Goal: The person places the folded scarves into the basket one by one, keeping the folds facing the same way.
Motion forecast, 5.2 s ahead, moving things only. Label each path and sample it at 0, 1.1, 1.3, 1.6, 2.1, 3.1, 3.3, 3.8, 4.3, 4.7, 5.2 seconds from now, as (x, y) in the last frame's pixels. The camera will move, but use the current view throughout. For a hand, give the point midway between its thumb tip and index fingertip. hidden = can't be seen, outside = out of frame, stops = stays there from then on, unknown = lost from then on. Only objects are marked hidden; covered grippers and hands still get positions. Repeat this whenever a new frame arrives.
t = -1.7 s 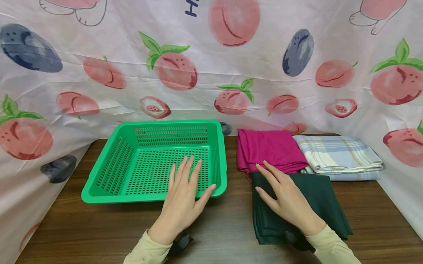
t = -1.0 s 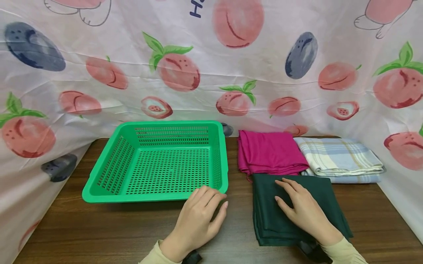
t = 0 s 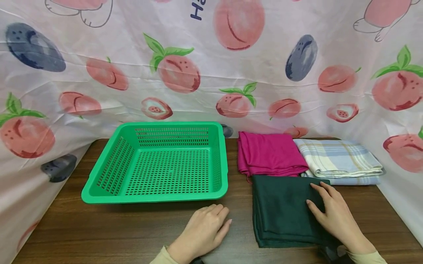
dark green folded scarf: (297, 209) (296, 210) (292, 211) (284, 216) (274, 223) (274, 222) (274, 222) (272, 221) (274, 222) (281, 219) (287, 214)
left hand: (222, 219) (231, 214) (232, 213) (233, 210) (231, 206) (230, 206) (231, 204) (243, 201) (249, 208) (251, 201) (248, 194)
right hand: (301, 192) (310, 194) (308, 198) (301, 202) (293, 207) (299, 210) (293, 209) (285, 204) (285, 207) (294, 203) (307, 198)

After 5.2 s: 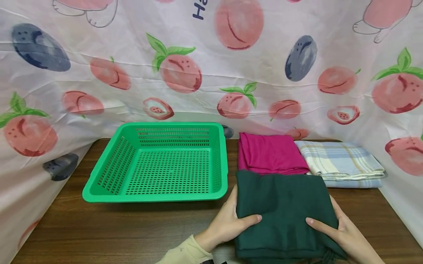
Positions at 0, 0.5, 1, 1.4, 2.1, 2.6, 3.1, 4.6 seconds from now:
dark green folded scarf: (286, 215) (272, 206) (242, 193) (224, 184) (190, 162) (178, 156) (172, 154) (173, 170)
left hand: (247, 195) (231, 185) (203, 174) (186, 164) (153, 144) (140, 136) (138, 134) (142, 172)
right hand: (307, 200) (299, 191) (270, 175) (252, 164) (218, 146) (204, 141) (195, 142) (189, 171)

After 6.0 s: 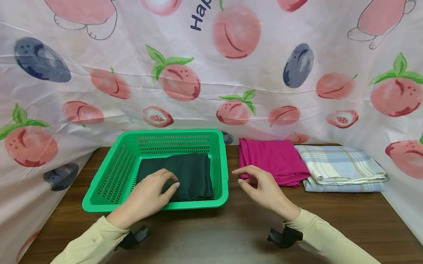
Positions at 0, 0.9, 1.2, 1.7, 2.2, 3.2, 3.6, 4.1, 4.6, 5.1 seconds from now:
magenta folded scarf: (272, 161) (272, 161) (272, 161) (272, 161) (272, 160) (272, 171) (275, 185) (277, 198) (278, 203) (278, 204)
left hand: (173, 185) (233, 207) (246, 213) (251, 219) (247, 219) (244, 205) (245, 203) (244, 202) (241, 200) (237, 199)
right hand: (229, 177) (271, 175) (274, 175) (266, 175) (261, 175) (266, 188) (268, 205) (270, 219) (271, 221) (294, 195)

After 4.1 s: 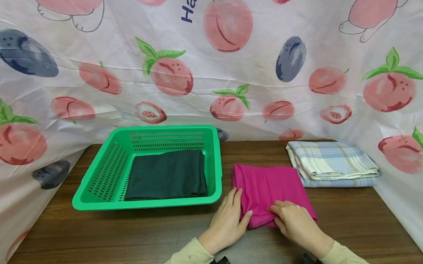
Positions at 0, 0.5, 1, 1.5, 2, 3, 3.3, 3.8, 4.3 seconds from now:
magenta folded scarf: (271, 194) (272, 199) (272, 200) (272, 200) (271, 199) (271, 199) (271, 200) (275, 198) (282, 189)
left hand: (238, 199) (235, 196) (231, 195) (234, 196) (237, 195) (248, 199) (244, 202) (249, 199) (254, 190)
right hand: (264, 214) (265, 217) (288, 190) (287, 194) (284, 193) (284, 193) (285, 193) (289, 190) (296, 185)

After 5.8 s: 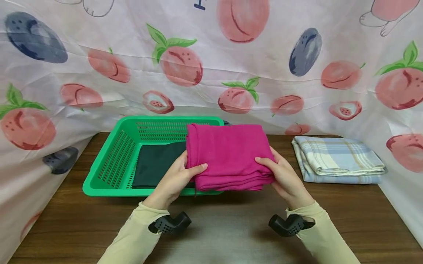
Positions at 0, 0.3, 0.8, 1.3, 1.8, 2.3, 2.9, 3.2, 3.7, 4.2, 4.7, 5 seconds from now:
magenta folded scarf: (229, 155) (212, 152) (190, 146) (177, 154) (175, 155) (174, 158) stops
left hand: (199, 157) (178, 151) (157, 143) (146, 149) (143, 148) (138, 150) (151, 149) (155, 154) (160, 156) (172, 162) (188, 169) (204, 177)
right hand: (247, 150) (231, 147) (209, 146) (194, 151) (190, 149) (197, 145) (190, 146) (193, 150) (194, 150) (207, 150) (230, 157) (249, 159)

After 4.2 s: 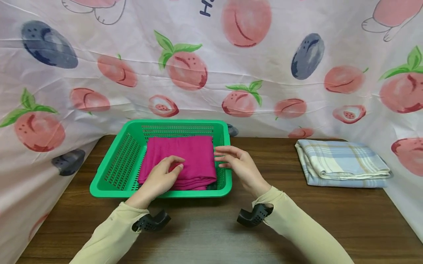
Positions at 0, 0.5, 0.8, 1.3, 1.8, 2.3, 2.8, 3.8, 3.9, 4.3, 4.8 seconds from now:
light blue plaid folded scarf: (342, 162) (342, 162) (342, 162) (342, 162) (342, 162) (342, 162) (342, 162) (331, 167) (329, 169) (320, 175) (305, 186)
left hand: (176, 163) (192, 170) (208, 177) (229, 192) (246, 203) (247, 197) (247, 199) (250, 201) stops
right hand: (210, 151) (234, 158) (252, 161) (276, 164) (292, 167) (298, 167) (307, 168) (296, 173) (293, 174) (282, 183) (265, 197)

